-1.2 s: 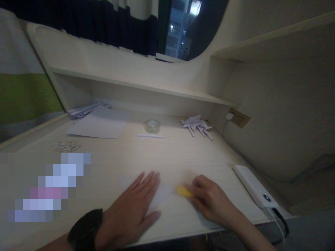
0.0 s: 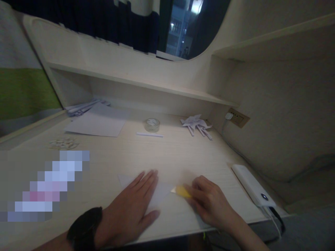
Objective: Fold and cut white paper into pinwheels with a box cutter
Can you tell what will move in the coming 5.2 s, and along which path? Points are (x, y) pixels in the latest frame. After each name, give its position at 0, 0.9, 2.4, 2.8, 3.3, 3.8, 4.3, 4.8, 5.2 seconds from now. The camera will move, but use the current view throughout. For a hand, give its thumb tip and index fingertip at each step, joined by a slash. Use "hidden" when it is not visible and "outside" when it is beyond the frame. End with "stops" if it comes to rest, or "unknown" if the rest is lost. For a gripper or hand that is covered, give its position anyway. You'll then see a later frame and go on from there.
yellow box cutter: (185, 193) (185, 195) (194, 179) (190, 176) (187, 175) (185, 175) (180, 176) (176, 186) (174, 185)
folded white paper square: (156, 193) (157, 193) (137, 202) (141, 192) (150, 175) stops
left hand: (157, 213)/(162, 179) (157, 213)/(162, 180) (149, 171)/(144, 174) (145, 193)/(152, 174) (153, 184)/(157, 162) (150, 175)/(154, 159) (151, 176)/(154, 160) (150, 173)/(153, 159) (151, 173)/(158, 161)
right hand: (192, 198)/(185, 193) (192, 201)/(187, 197) (190, 182)/(187, 172) (192, 181)/(187, 170) (191, 179)/(184, 173) (189, 179)/(182, 174) (182, 180)/(176, 175) (182, 189)/(175, 185) (180, 188)/(173, 183)

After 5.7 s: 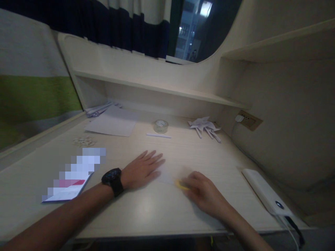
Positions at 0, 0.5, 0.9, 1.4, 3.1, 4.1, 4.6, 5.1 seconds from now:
yellow box cutter: (183, 186) (182, 186) (181, 186) (183, 182) (198, 155) stops
folded white paper square: (161, 175) (161, 175) (161, 175) (161, 174) (157, 166) (159, 146) (157, 149) (155, 152)
right hand: (187, 191)/(181, 187) (187, 190)/(182, 189) (188, 190)/(182, 188) (188, 184)/(181, 182) (160, 153)/(159, 151) (169, 149)/(166, 149) (164, 155)/(161, 150) (164, 152)/(163, 148)

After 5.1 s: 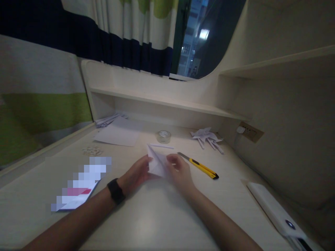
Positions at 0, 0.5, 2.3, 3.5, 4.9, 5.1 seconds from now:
folded white paper square: (158, 162) (158, 167) (161, 169) (161, 169) (167, 175) (167, 177)
right hand: (167, 162)/(167, 159) (166, 164)/(169, 153) (173, 159)/(178, 148) (173, 163)/(170, 159) (182, 155)/(184, 157) (177, 160)/(179, 162)

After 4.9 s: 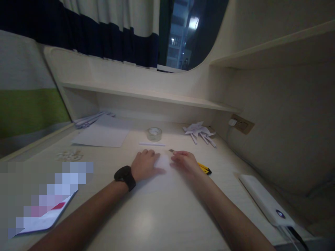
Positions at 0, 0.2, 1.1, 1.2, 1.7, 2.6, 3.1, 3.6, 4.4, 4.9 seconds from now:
folded white paper square: (159, 174) (158, 177) (154, 163) (153, 162) (155, 168) stops
left hand: (166, 172)/(160, 157) (166, 173)/(157, 162) (157, 150)/(157, 166) (159, 158)/(157, 167) (158, 171)/(159, 171) (159, 173)/(160, 174) (158, 173)/(158, 176) (160, 169)/(152, 177) (159, 170)/(153, 177) (159, 171)/(158, 175)
right hand: (173, 153)/(175, 154) (168, 159)/(170, 160) (163, 167)/(157, 165) (162, 171)/(155, 168) (165, 164)/(162, 164) (165, 168)/(160, 166) (165, 171)/(159, 171) (164, 173)/(159, 172) stops

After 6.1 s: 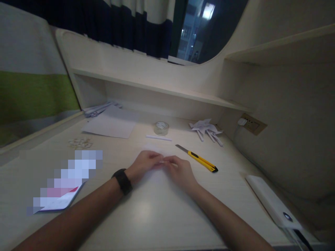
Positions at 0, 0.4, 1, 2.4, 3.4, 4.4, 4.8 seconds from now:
left hand: (167, 157)/(165, 162) (163, 167)/(165, 160) (165, 168)/(165, 160) (165, 172)/(164, 163) (165, 170)/(165, 164) (165, 169)/(165, 166) (166, 166)/(166, 163)
right hand: (167, 164)/(164, 161) (168, 165)/(163, 164) (168, 170)/(163, 169) (167, 171)/(165, 173) (166, 172)/(165, 175) (165, 172)/(165, 177) (169, 167)/(166, 169)

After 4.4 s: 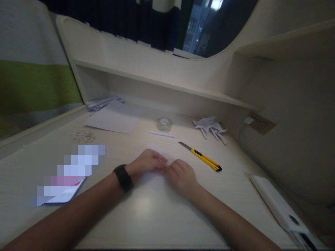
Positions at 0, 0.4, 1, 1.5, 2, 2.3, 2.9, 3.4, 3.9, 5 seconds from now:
folded white paper square: (159, 167) (159, 166) (161, 166) (161, 166) (161, 166) (161, 166) (163, 165) (163, 164) (163, 164) (163, 158)
left hand: (168, 167)/(167, 163) (169, 163)/(169, 160) (171, 163)/(168, 158) (169, 163)/(167, 160) (170, 163)/(168, 159) (170, 161)/(167, 158) (171, 160)/(169, 158) (170, 163)/(169, 166) stops
right hand: (168, 170)/(168, 174) (172, 165)/(169, 166) (173, 164)/(170, 163) (175, 165)/(171, 165) (176, 164)/(171, 163) (175, 162)/(172, 162) (176, 159)/(175, 161) (176, 160)/(174, 162) (174, 160)/(173, 164) (175, 163)/(174, 166)

